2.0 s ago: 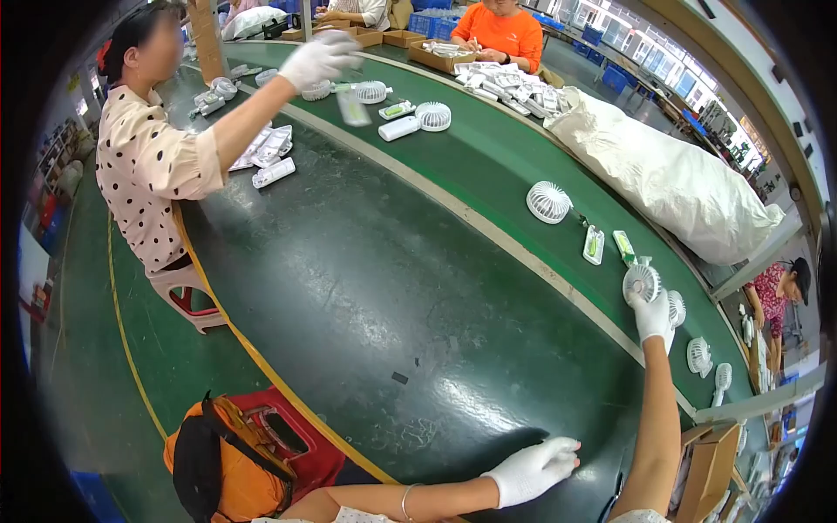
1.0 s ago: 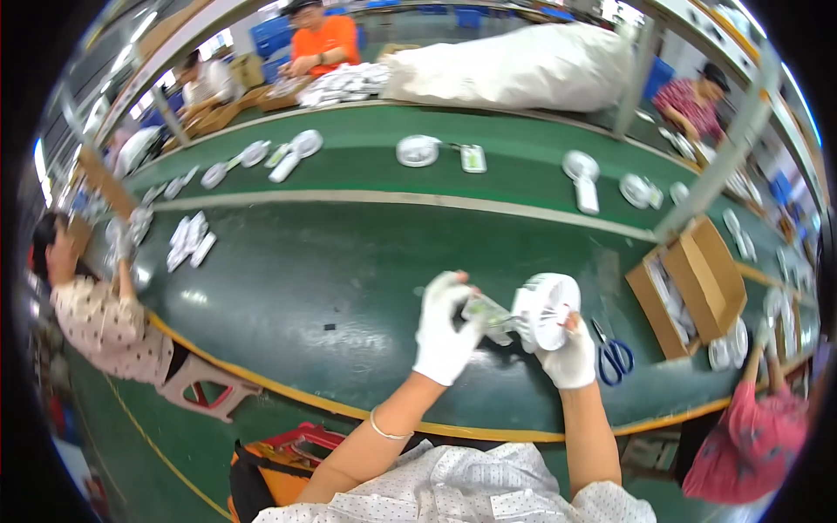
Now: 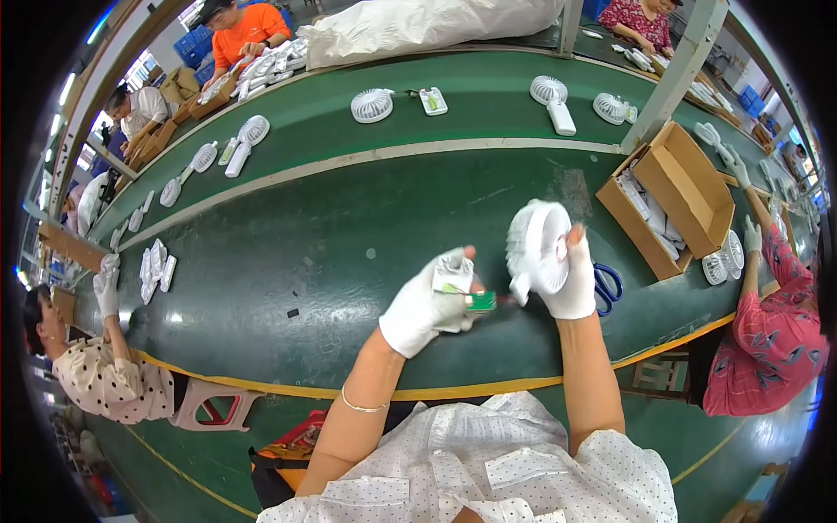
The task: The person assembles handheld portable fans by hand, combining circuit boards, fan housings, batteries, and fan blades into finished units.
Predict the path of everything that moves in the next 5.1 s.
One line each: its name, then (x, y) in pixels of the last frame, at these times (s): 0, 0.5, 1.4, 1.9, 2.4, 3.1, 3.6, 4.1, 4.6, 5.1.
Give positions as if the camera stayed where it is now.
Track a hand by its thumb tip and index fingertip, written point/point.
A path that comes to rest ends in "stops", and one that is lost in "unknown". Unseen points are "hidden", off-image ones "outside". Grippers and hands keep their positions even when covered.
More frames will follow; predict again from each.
white handheld fan with wired battery handle: (534, 256) (561, 267) (471, 242) (466, 235) (482, 246) (474, 245) (460, 244) (459, 245) (455, 244) (465, 230)
left hand: (468, 303)/(472, 258) (469, 318)/(492, 272) (467, 266)/(481, 276) (466, 264)/(475, 267) (481, 275)/(491, 284) (479, 276)/(488, 278) (452, 254)/(478, 273) (450, 264)/(471, 270) (462, 268)/(475, 273) (459, 266)/(471, 256)
right hand: (580, 226)/(528, 214) (617, 229)/(557, 203) (523, 250)/(505, 234) (488, 283)/(462, 262) (505, 288)/(486, 279) (494, 270)/(482, 258) (488, 277)/(474, 256) (475, 288)/(460, 277) (478, 282)/(473, 268) (482, 282)/(466, 260)

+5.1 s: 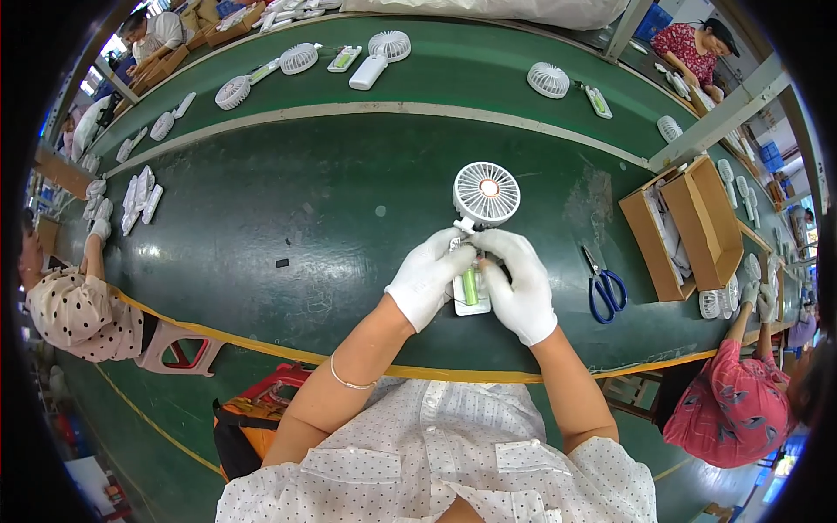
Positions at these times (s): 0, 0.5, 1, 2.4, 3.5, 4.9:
white handheld fan with wired battery handle: (483, 211) (501, 225) (499, 233) (485, 231) (468, 215) (461, 212)
left hand: (470, 247)/(482, 239) (486, 273)/(487, 241) (488, 279)/(495, 256) (482, 273)/(491, 245) (474, 259)/(464, 219) (465, 257)/(467, 217)
right hand: (489, 268)/(478, 242) (494, 278)/(484, 259) (530, 204)/(543, 176) (539, 226)/(511, 207) (506, 249)/(494, 251) (486, 270)/(486, 251)

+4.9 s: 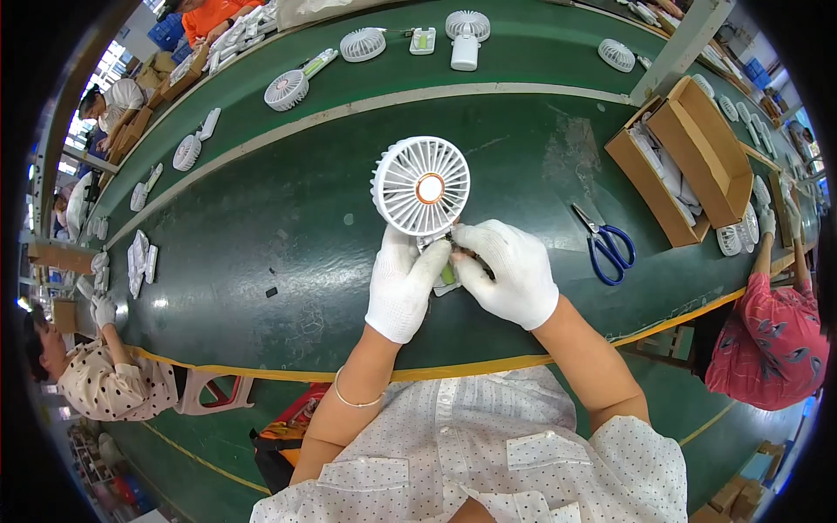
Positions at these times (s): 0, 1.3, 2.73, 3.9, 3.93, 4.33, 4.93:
white handheld fan with wired battery handle: (424, 201) (384, 203) (424, 209) (421, 207) (421, 207) (435, 210) (419, 214)
left hand: (439, 247)/(433, 204) (416, 231)/(427, 209) (450, 253)/(457, 233) (442, 252)/(459, 227) (443, 252)/(459, 228) (454, 256)/(458, 238) (434, 243)/(449, 238)
right hand: (465, 255)/(458, 237) (452, 254)/(452, 240) (469, 237)/(460, 222) (472, 246)/(457, 217) (472, 246)/(457, 217) (469, 246)/(460, 223) (694, 188)/(708, 158)

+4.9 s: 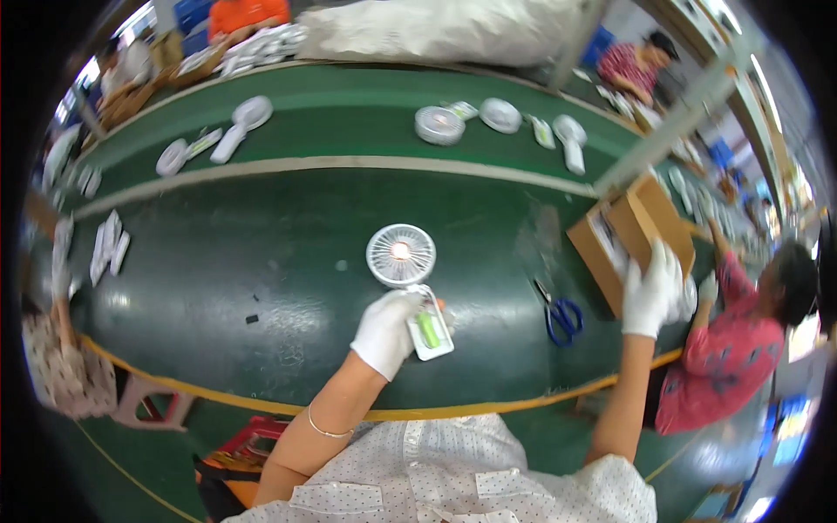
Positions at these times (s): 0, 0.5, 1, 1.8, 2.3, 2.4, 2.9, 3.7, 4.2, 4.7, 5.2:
white handheld fan with wired battery handle: (405, 269) (420, 265) (420, 259) (387, 261) (387, 257) (385, 256) (388, 253) (397, 250) (356, 262) (391, 258) (398, 245)
empty cardboard box: (654, 229) (505, 133) (395, 10) (377, 27) stops
cardboard box of white handle covers: (607, 254) (607, 254) (607, 254) (607, 246) (548, 241) stops
white plastic handle cover: hidden hidden hidden hidden hidden hidden (547, 234) (416, 306) (400, 305) (417, 315) (433, 295)
left hand: (417, 297)/(429, 295) (432, 306)/(441, 289) (434, 295)/(445, 282) (393, 302)/(407, 279) (399, 300)/(413, 282) (397, 300)/(411, 283) (401, 298)/(412, 279) (401, 305)/(409, 282) (389, 290)/(394, 266) (411, 310)/(416, 273) (404, 290)/(415, 268)
right hand: (640, 264)/(654, 240) (556, 226)/(548, 212) (399, 53)/(392, 25) (599, 286)/(604, 269) (571, 270)/(571, 254) (567, 260)/(569, 244) (545, 237)/(555, 218) (414, 326)/(424, 283) (409, 331)/(421, 295) (411, 338)/(410, 334) (441, 305)/(429, 301)

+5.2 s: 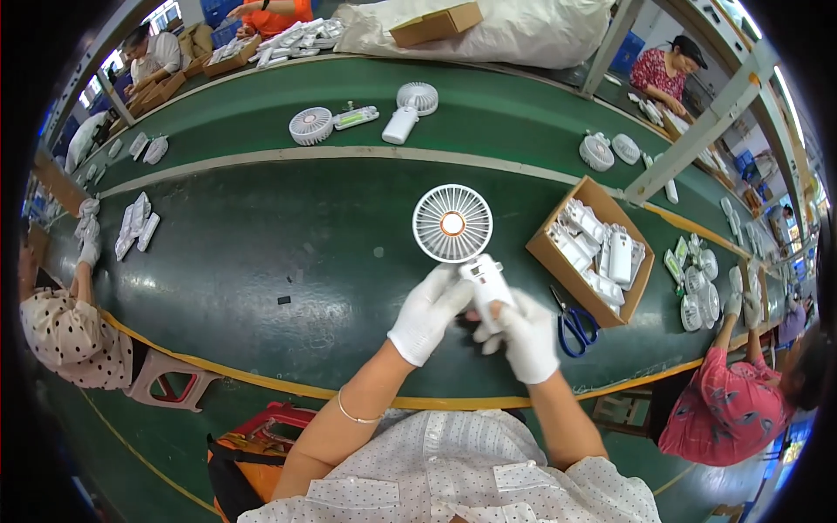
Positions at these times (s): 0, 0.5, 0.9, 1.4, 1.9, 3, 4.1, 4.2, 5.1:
white handheld fan with wired battery handle: (459, 241) (457, 90) (622, 152) stops
white handheld fan with wired battery handle: (320, 124) (320, 124) (334, 118) (352, 124) (444, 230) (512, 259) (436, 238) (439, 241) (456, 261)
white plastic handle cover: (489, 290) (484, 109) (623, 168) stops
left hand: (467, 284)/(474, 263) (476, 289)/(484, 281) (465, 299)/(474, 294) (435, 271)/(449, 268) (442, 272)/(456, 273) (417, 251)/(431, 263) (412, 259)/(422, 265) (414, 260)/(425, 267) (441, 286)/(452, 290)
right hand: (499, 301)/(486, 296) (517, 141)/(520, 122) (377, 129)/(368, 118) (393, 179)/(384, 177) (472, 273)/(462, 268) (514, 252)/(477, 238) (455, 295)/(434, 267) (450, 301)/(430, 274) (450, 307)/(435, 291)

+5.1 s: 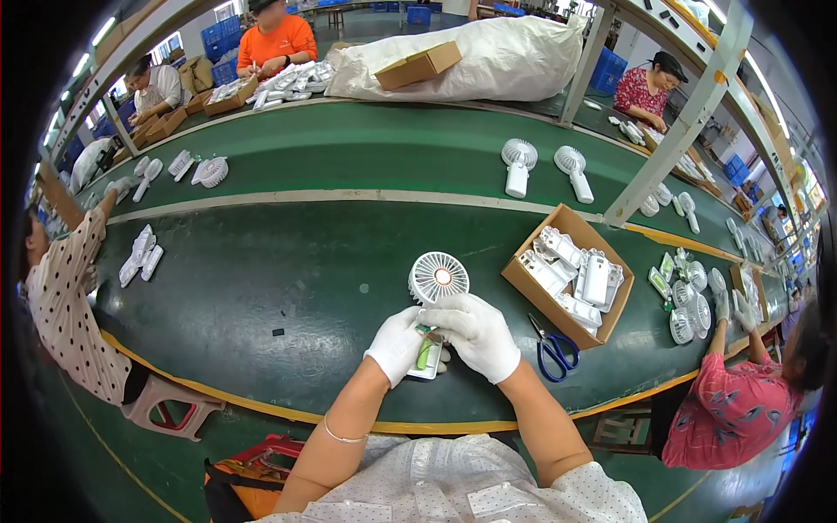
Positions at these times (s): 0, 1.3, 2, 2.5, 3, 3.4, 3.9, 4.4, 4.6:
white handheld fan with wired battery handle: (435, 290) (419, 286) (421, 289) (421, 291) (413, 288) (410, 285) (405, 277) (396, 262) (399, 261)
white plastic handle cover: hidden hidden hidden hidden hidden hidden (580, 270) (601, 262) (471, 292)
left hand: (431, 317)/(441, 321) (409, 293)/(434, 309) (413, 298)/(433, 311) (413, 305)/(429, 307) (414, 299)/(430, 310) (412, 308)/(427, 305) (420, 304)/(427, 295) (419, 297)/(422, 285) (421, 302)/(422, 286)
right hand: (439, 335)/(423, 320) (441, 313)/(432, 299) (442, 314)/(426, 302) (432, 328)/(417, 318) (429, 330)/(423, 323) (429, 329)/(423, 324) (575, 265)/(577, 253) (594, 269)/(602, 246) (483, 311)/(491, 270)

